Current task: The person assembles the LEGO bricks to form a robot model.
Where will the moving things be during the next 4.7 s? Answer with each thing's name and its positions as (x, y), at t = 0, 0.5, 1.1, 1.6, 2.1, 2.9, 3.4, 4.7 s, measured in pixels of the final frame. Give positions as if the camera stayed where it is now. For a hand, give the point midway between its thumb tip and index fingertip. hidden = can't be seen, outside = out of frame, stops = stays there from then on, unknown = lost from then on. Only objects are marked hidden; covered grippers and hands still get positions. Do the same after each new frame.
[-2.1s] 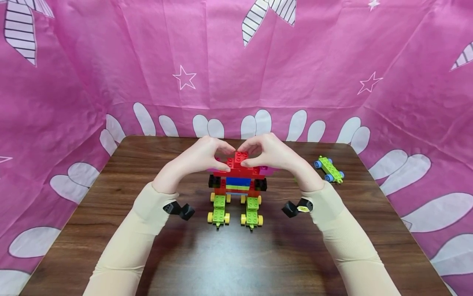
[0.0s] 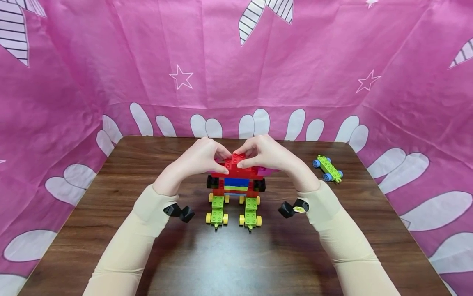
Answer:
right hand: (240, 161) (240, 161) (240, 160) (251, 146) (282, 137) (304, 166) (306, 173) (306, 176)

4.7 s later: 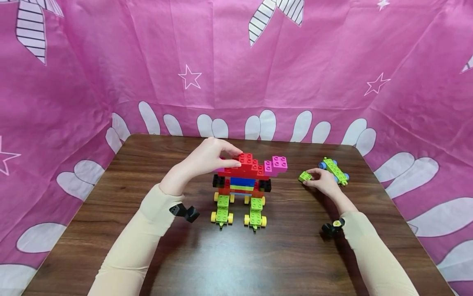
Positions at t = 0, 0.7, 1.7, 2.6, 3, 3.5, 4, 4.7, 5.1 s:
small lime green square brick: (305, 177) (299, 162) (268, 134) (248, 149) (247, 151) stops
left hand: (246, 160) (246, 161) (245, 151) (245, 147) (246, 151) (246, 152) stops
right hand: (312, 178) (305, 162) (273, 134) (252, 149) (252, 152) (253, 151) stops

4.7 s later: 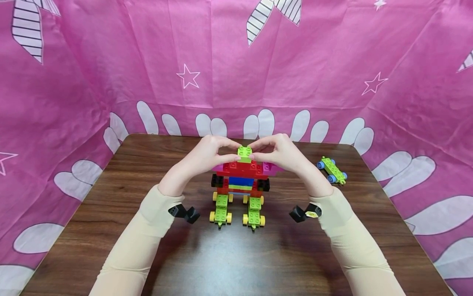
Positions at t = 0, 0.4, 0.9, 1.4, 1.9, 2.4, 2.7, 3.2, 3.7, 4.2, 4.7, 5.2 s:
right hand: (254, 153) (253, 154) (253, 154) (253, 155) (253, 154) (273, 140) (296, 137) (319, 149) (332, 160) (338, 167) (339, 170) (338, 172)

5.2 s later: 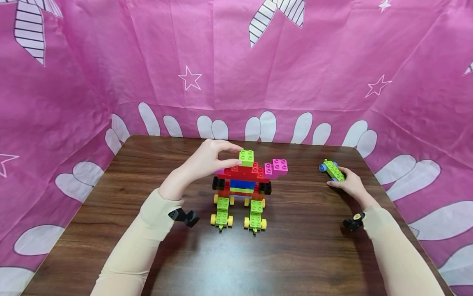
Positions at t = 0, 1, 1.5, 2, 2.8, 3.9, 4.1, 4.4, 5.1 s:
lime green car base with blue wheels: (333, 171) (330, 171) (319, 161) (302, 147) (259, 134) (245, 154) stops
right hand: (341, 175) (338, 173) (326, 163) (307, 147) (268, 134) (253, 152) stops

